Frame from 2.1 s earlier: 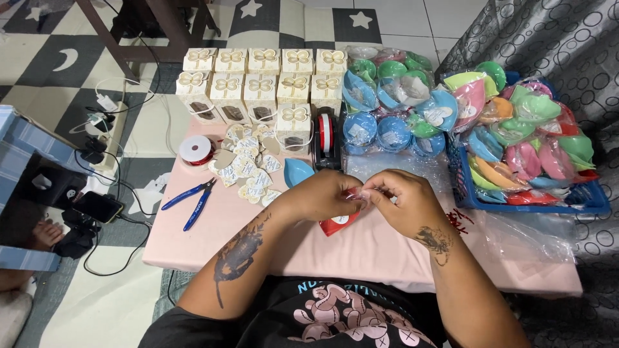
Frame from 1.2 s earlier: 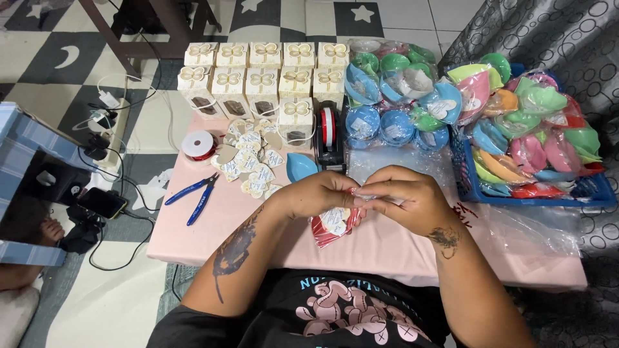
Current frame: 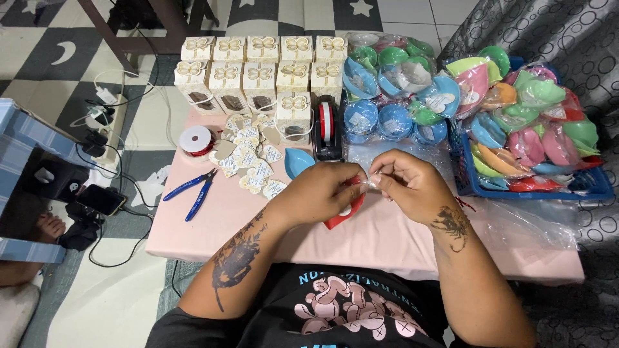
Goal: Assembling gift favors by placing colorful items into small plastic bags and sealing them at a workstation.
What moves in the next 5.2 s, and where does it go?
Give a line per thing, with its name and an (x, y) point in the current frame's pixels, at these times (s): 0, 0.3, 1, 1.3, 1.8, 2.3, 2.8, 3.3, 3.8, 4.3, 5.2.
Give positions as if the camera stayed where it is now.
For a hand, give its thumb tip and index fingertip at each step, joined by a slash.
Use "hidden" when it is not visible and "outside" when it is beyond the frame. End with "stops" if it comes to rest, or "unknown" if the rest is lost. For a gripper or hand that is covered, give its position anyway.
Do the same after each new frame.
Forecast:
red leaf-shaped dish in clear bag with heart tag: (344, 210) (337, 212) (336, 213) (349, 195) (338, 212) (348, 189) (324, 180) (342, 194) (340, 210) (356, 219) (369, 208)
left hand: (359, 188)/(361, 188) (356, 188)/(362, 193) (354, 207)/(353, 198) (352, 200)/(356, 183) (352, 197)/(363, 198) (360, 202)/(360, 179) (354, 195)/(358, 193) (345, 201)/(353, 175) (360, 205)/(358, 195) (373, 204)/(375, 203) (385, 206)/(387, 207)
right hand: (376, 176)/(370, 169) (375, 182)/(365, 179) (367, 191)/(364, 186) (369, 191)/(368, 185) (373, 190)/(366, 188) (375, 190)/(373, 189) (380, 189)/(375, 187) (381, 192)/(371, 193) (368, 194)/(363, 193) (380, 190)/(376, 186) (396, 191)/(388, 186)

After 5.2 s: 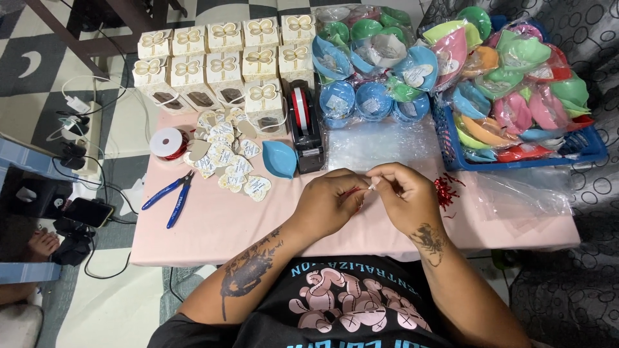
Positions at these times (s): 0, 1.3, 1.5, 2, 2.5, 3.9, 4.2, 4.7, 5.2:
red leaf-shaped dish in clear bag with heart tag: (351, 196) (340, 214) (345, 220) (344, 223) (346, 218) (337, 208) (337, 209) (340, 213) (340, 217)
red metallic twist tie: hidden hidden hidden (451, 216) (435, 205) (354, 182) (353, 183) (354, 187) (355, 191)
left hand: (367, 193)/(369, 194) (355, 190)/(357, 195) (364, 199)/(362, 205) (364, 203)/(359, 211) (365, 199)/(362, 204) (346, 184)/(350, 185) (346, 184)/(350, 187) (347, 189)/(350, 193) (348, 192)/(349, 200)
right hand: (377, 176)/(368, 172) (429, 181)/(425, 176) (441, 190)/(432, 183) (457, 221)/(455, 219) (442, 207)/(439, 203) (359, 180)/(357, 179) (358, 181)/(356, 182) (358, 189)/(359, 193) (358, 196)/(363, 199)

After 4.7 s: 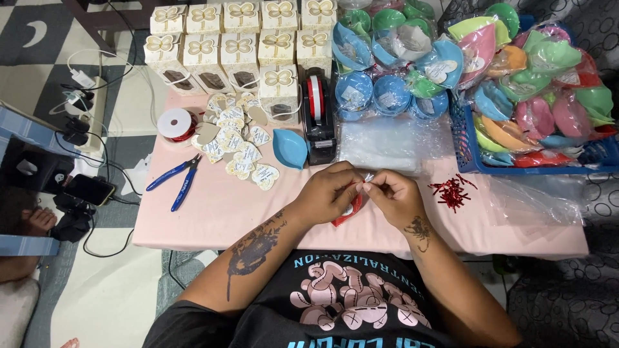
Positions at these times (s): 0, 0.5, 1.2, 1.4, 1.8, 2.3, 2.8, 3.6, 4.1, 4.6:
red leaf-shaped dish in clear bag with heart tag: (349, 208) (348, 212) (346, 211) (346, 212) (343, 213) hidden hidden (353, 186) (352, 194) (350, 203)
left hand: (359, 184)/(361, 188) (360, 187)/(360, 195) (359, 184)/(358, 194) (359, 183)/(359, 193) (360, 184)/(357, 195) (362, 185)/(356, 190) (361, 181)/(354, 182) (367, 185)/(366, 173) (369, 183)/(366, 179) (366, 186)/(362, 182)
right hand: (369, 184)/(369, 189) (367, 192)/(371, 195) (364, 190)/(367, 184) (364, 188)/(366, 169) (364, 189)/(363, 177) (368, 189)/(370, 179) stops

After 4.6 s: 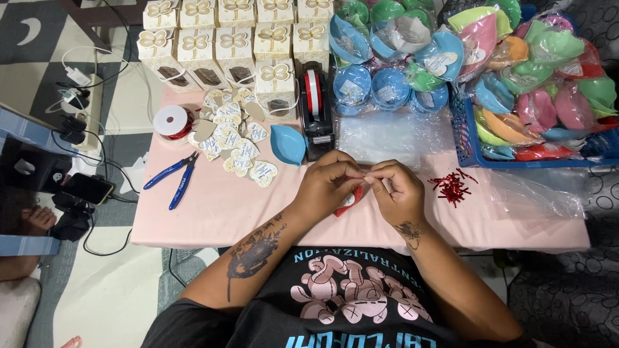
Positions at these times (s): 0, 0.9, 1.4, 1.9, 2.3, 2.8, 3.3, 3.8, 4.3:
left hand: (365, 181)/(361, 177) (365, 179)/(363, 176) (363, 175)/(361, 173) (364, 177)/(363, 176) (365, 170)/(366, 167) (365, 172)/(365, 165) (370, 176)/(369, 168) (366, 174)/(367, 171) (363, 167)/(360, 165)

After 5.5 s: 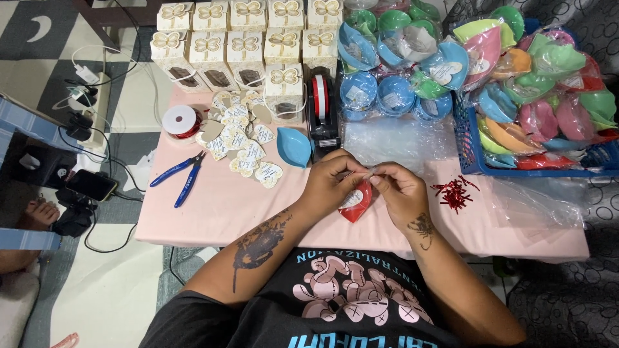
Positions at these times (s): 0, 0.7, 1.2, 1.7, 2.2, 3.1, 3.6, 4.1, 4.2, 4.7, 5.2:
red leaf-shaped dish in clear bag with heart tag: (355, 199) (353, 200) (352, 201) (347, 204) (354, 203) (354, 205) (354, 205) (354, 204) (362, 201) (365, 196) (480, 147)
left hand: (368, 174)/(365, 171) (370, 177)/(368, 171) (368, 178)/(370, 173) (362, 176)/(363, 171) (364, 175)/(366, 170) (369, 178)/(369, 176) (370, 178)/(367, 174) (362, 170)/(367, 169) (364, 177)/(367, 152) (366, 187)/(371, 171) (355, 180)/(362, 164)
right hand: (372, 175)/(372, 170) (371, 176)/(376, 173) (376, 171)/(374, 175) (372, 175)/(370, 172) (372, 174)/(372, 171) (375, 175)/(374, 175) (374, 175)/(373, 174) (373, 174)/(373, 174) (384, 171)/(382, 172) (389, 174)/(390, 177) (527, 134)/(528, 136)

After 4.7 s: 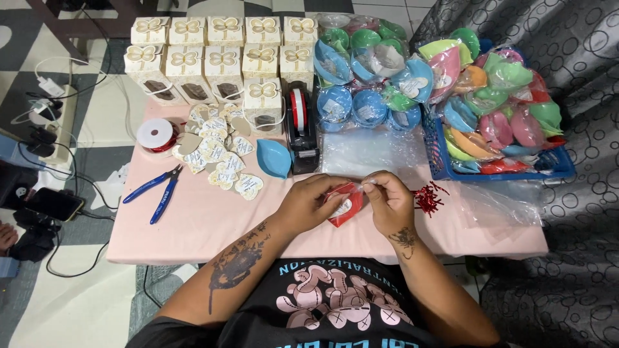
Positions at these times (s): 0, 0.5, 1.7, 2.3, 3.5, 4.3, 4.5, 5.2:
red leaf-shaped dish in clear bag with heart tag: (345, 204) (448, 155) (521, 123) (528, 129) (536, 127) stops
empty clear plastic bag: hidden hidden hidden hidden hidden (344, 160) (337, 170) (327, 180)
left hand: (345, 195)/(350, 179) (335, 189)/(341, 173) (338, 191)/(345, 182) (338, 192)/(346, 183) (332, 191)/(343, 183) (309, 193)/(320, 189) (316, 179)/(338, 182) (303, 175)/(306, 176)
right hand: (367, 182)/(367, 184) (487, 142)/(488, 144) (552, 93)/(559, 91) (545, 127)/(578, 105) (462, 133)/(455, 131) (361, 164)/(355, 160) (348, 172)/(342, 163) (352, 163)/(364, 151)

